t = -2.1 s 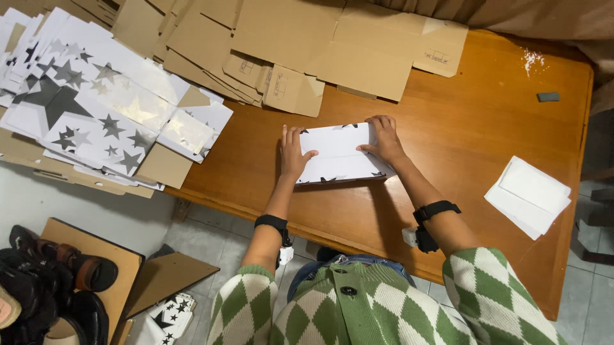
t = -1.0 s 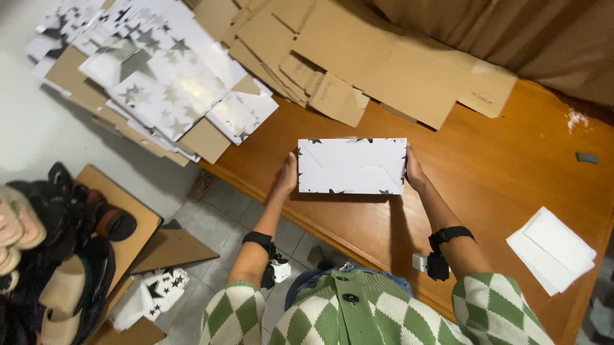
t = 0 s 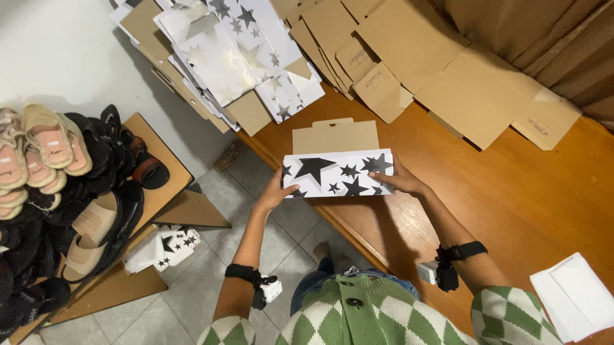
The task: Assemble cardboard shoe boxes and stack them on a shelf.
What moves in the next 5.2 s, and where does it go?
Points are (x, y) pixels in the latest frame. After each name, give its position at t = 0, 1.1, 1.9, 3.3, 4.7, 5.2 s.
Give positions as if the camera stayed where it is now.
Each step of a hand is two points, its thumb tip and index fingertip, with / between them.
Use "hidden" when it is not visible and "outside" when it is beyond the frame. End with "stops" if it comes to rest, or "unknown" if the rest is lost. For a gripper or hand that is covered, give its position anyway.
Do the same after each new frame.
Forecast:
white star-patterned shoe box: (338, 168) (332, 161) (328, 156) (327, 165) (329, 161) (329, 159)
left hand: (299, 187)/(290, 164) (291, 194)/(287, 189) (289, 189)/(282, 183) (310, 190)/(293, 166) stops
right hand: (373, 176)/(385, 153) (374, 181)/(372, 174) (370, 85)/(380, 71) (355, 182)/(363, 169) (355, 181)/(361, 172) (354, 181)/(360, 173)

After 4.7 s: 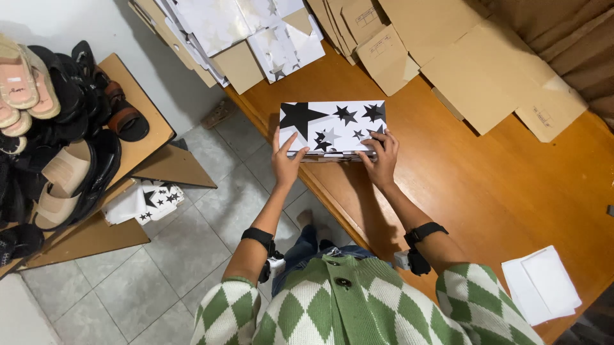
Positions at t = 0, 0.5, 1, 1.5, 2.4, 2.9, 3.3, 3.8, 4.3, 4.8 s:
white star-patterned shoe box: (333, 129) (332, 127) (332, 125) (335, 122) (340, 123) (339, 122) (331, 131) (305, 131) (261, 147) outside
left hand: (308, 149)/(296, 134) (308, 150)/(297, 134) (319, 153)/(319, 133) (321, 153)/(323, 135) (328, 158)/(328, 135) (330, 152)/(327, 135) (317, 153)/(318, 138) (303, 178)/(278, 148) (286, 205)/(239, 171) (72, 277)/outside
right hand: (357, 152)/(365, 144) (356, 152)/(363, 145) (352, 155)/(352, 145) (352, 153)/(348, 146) (339, 157)/(341, 153) (342, 148)/(345, 140) (378, 126)/(376, 108) (351, 165)/(346, 131) (301, 185)/(290, 149) (95, 248)/(30, 203)

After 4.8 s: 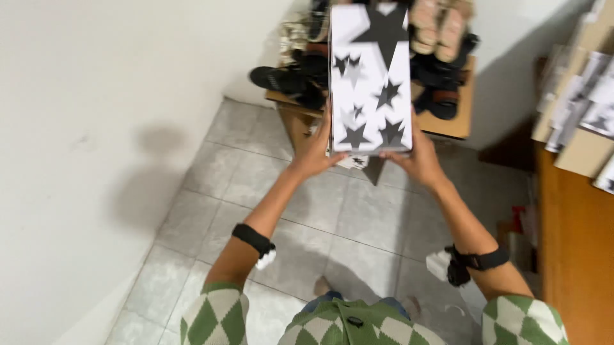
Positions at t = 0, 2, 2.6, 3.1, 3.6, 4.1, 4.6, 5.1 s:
white star-patterned shoe box: (370, 79) outside outside hidden hidden hidden hidden hidden
white star-patterned shoe box: (597, 110) (597, 110) (597, 110) (597, 110) (597, 110) (597, 110) (597, 110) (555, 88)
left hand: (349, 155)/(328, 101) outside outside outside outside (421, 85)/(442, 69) (475, 139)/(501, 126) (496, 132)/(532, 115)

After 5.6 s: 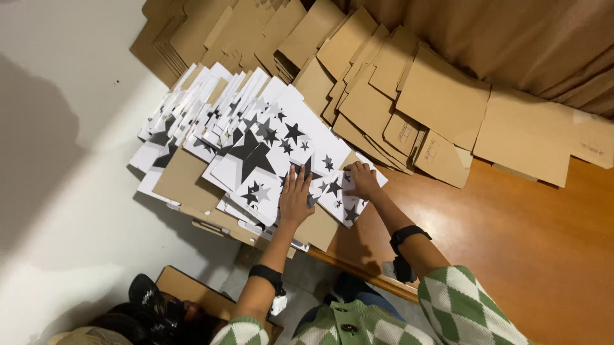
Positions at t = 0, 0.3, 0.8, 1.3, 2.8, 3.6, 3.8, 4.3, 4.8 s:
white star-patterned shoe box: (293, 158) (299, 172) (369, 213) outside (584, 296) (571, 282) (589, 285) (565, 277) (574, 267)
left hand: (314, 209)/(310, 173) (319, 209)/(315, 177) (348, 216)/(337, 188) (379, 201)/(375, 194) (432, 223)/(425, 214) (424, 213)/(425, 211) (435, 209)/(437, 200) (441, 195)/(438, 193) (433, 201)/(430, 199)
right hand: (345, 195)/(346, 168) (356, 192)/(357, 182) (414, 221)/(414, 216) (552, 282)/(548, 278) (579, 260)/(556, 252) (563, 246)/(550, 236) (573, 245)/(556, 233) (537, 234)/(519, 233) (588, 231)/(554, 223)

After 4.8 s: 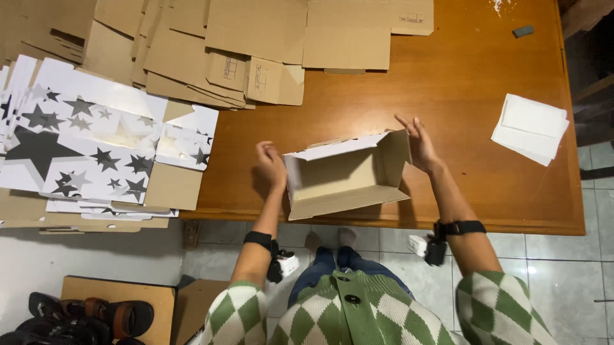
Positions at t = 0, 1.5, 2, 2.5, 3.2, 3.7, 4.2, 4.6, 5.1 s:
white star-patterned shoe box: (345, 175) (334, 176) (331, 178) (331, 178) (330, 171) (329, 173) (327, 177) (330, 173) (319, 176)
left hand: (269, 145)/(271, 143) (287, 174)/(272, 156) (272, 178)/(266, 163) (294, 180)/(267, 164) (303, 185)/(291, 168) (298, 179)/(278, 167) (289, 175)/(281, 170) (290, 176)/(279, 165) (286, 178)/(278, 163)
right hand: (416, 119)/(398, 120) (377, 192)/(376, 174) (364, 181)/(374, 153) (361, 180)/(356, 133) (362, 181)/(356, 124) (361, 183)/(357, 130) (359, 183)/(361, 139) (378, 160)/(396, 135) (362, 178)/(347, 164)

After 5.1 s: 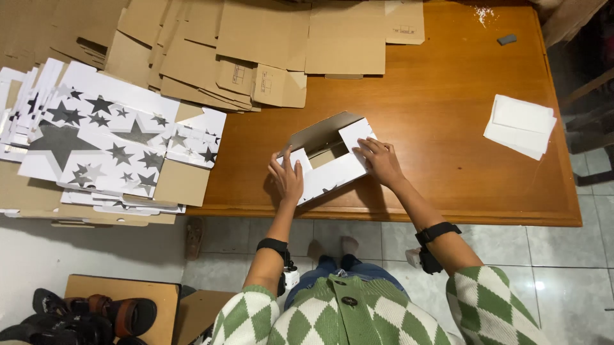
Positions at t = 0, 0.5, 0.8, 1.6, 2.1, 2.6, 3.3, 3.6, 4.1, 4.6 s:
white star-patterned shoe box: (328, 158) (332, 159) (328, 164) (342, 144) (343, 142) (339, 145) (322, 134) (312, 128) (333, 150) (337, 152)
left hand: (298, 162)/(290, 148) (300, 162)/(290, 149) (294, 164)/(282, 153) (318, 147)/(295, 135) (306, 142)/(285, 136) (286, 153)/(285, 159) (260, 152)/(258, 150) (278, 168)/(257, 163) (329, 201)/(301, 193) (338, 210)/(313, 202)
right hand: (369, 159)/(354, 145) (365, 158)/(355, 150) (369, 160)/(362, 147) (361, 136)/(369, 100) (364, 127)/(372, 95) (372, 98)/(366, 98) (348, 73)/(335, 85) (343, 93)/(330, 68) (383, 139)/(374, 120) (389, 143)/(390, 137)

